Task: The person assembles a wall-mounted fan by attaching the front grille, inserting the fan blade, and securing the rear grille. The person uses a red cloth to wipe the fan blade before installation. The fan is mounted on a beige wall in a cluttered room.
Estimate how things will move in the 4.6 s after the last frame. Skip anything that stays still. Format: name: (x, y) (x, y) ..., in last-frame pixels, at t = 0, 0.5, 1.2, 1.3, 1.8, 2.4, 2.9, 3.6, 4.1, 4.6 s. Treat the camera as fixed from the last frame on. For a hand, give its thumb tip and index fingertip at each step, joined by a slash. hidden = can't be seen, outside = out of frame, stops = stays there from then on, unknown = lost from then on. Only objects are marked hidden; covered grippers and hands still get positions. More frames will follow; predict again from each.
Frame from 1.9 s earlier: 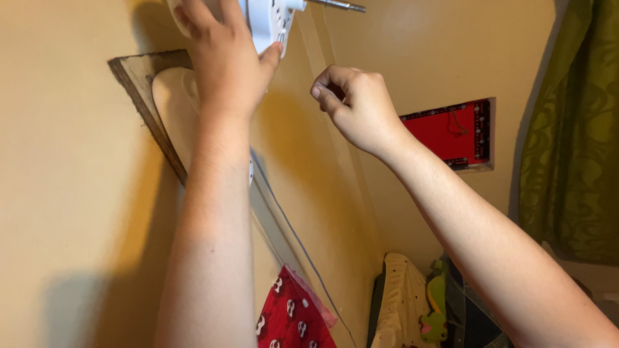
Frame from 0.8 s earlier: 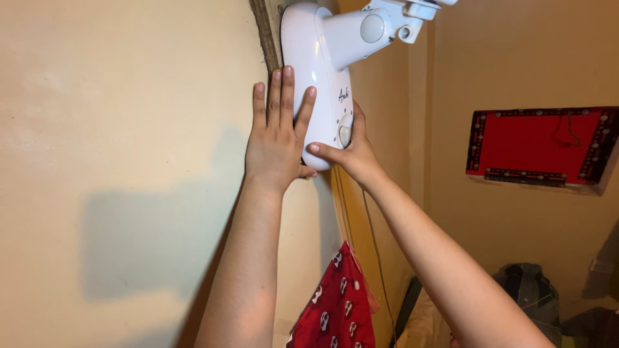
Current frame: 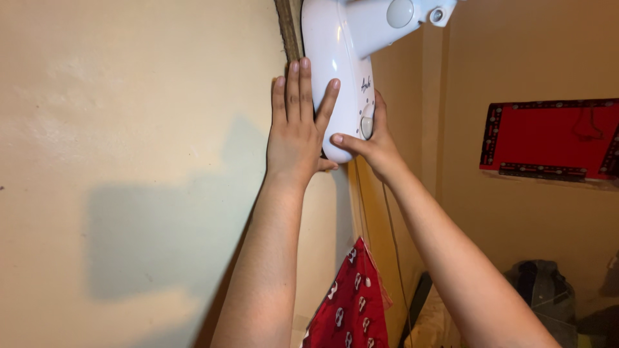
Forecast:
left hand: (330, 167)/(333, 76) (341, 163)/(337, 77) (339, 155)/(331, 79) (340, 150)/(331, 82) (364, 112)/(337, 59) (399, 22)/outside (391, 26)/outside (286, 207)/(266, 156) unknown
right hand: (336, 139)/(371, 88) (337, 136)/(373, 85) (340, 141)/(379, 97) (340, 145)/(378, 101) (370, 115)/(396, 82) (425, 81)/(446, 18) (416, 96)/(426, 36) (306, 218)/(292, 144) unknown

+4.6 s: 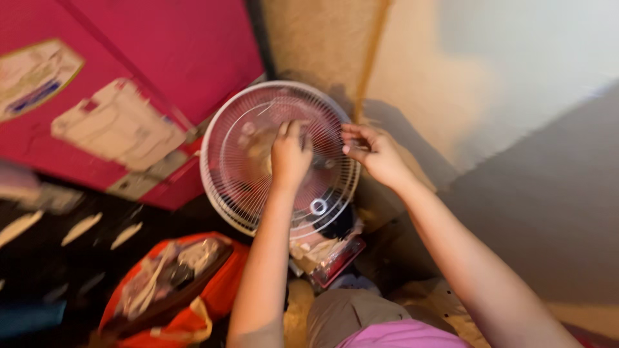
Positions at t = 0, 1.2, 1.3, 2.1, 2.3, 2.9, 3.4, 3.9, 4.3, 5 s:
white wire rear fan grille with open hub: (280, 159) (294, 136) (293, 134) (312, 140) (303, 147) (260, 153) (219, 99) (335, 143) (615, 182) hidden
white plastic lock nut: (318, 206) (315, 180) (315, 179) hidden hidden (326, 134) (347, 100) (581, 142) outside hidden
left hand: (308, 136)/(306, 123) (294, 176)/(287, 170) (289, 176)/(279, 168) (264, 185)/(261, 191) (254, 186)/(257, 189) (206, 229)/(207, 222) (210, 194)/(210, 200) (372, 124)/(361, 110) outside outside
right hand: (347, 149)/(345, 126) (324, 192)/(321, 178) (319, 189)/(319, 172) (318, 183)/(319, 179) (323, 180)/(323, 177) (321, 130)/(329, 124) (327, 87)/(325, 86) (482, 114)/(490, 101) outside unknown

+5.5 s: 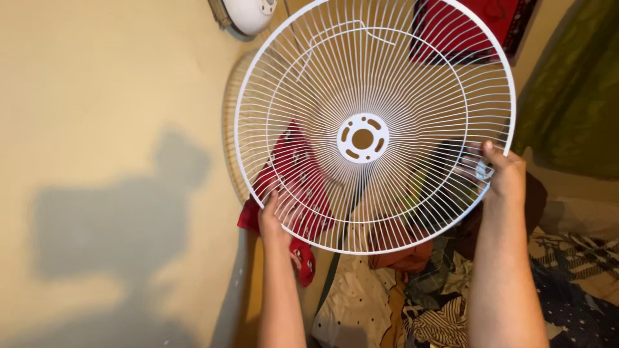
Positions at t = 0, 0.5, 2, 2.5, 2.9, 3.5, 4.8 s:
white wire rear fan grille with open hub: (363, 138) (409, 112) outside outside outside outside outside
white plastic lock nut: (484, 171) (449, 157) outside outside outside outside outside
left hand: (272, 191)/(268, 185) (322, 164)/(316, 147) (453, 27)/outside (444, 15)/outside (442, 6)/outside outside outside
right hand: (489, 142)/(484, 146) (437, 150)/(440, 142) outside outside outside outside outside

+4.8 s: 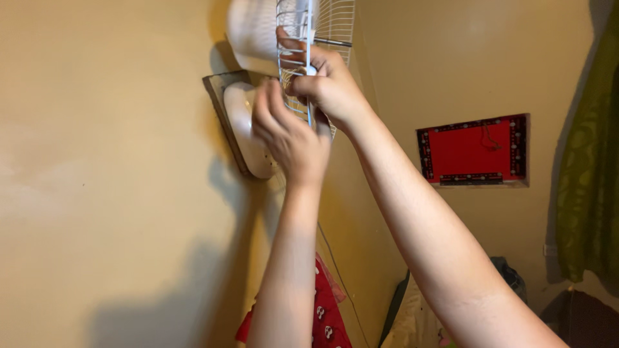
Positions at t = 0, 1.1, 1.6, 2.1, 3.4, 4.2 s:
white wire rear fan grille with open hub: (311, 48) (319, 58) (321, 47) (299, 50) (285, 58) (289, 63)
white plastic lock nut: (310, 72) hidden hidden hidden (340, 35) (321, 34)
left hand: (319, 116)/(282, 99) (297, 105)/(310, 57) (307, 85)/(328, 43) (305, 79)/(309, 24) (285, 109)/(295, 38) (304, 101)/(311, 44)
right hand: (295, 89)/(281, 34) (354, 69)/(375, 51) (318, 73)/(339, 39) (304, 57)/(325, 30) (344, 22)/(346, 19) (325, 27)/(333, 28)

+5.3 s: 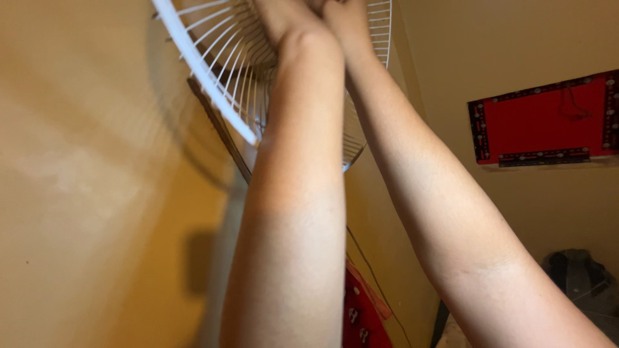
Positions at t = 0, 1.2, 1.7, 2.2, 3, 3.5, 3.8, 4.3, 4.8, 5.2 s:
white plastic lock nut: hidden hidden hidden (289, 3) (310, 4) (314, 5) (306, 3) (308, 5) (313, 7) (316, 8)

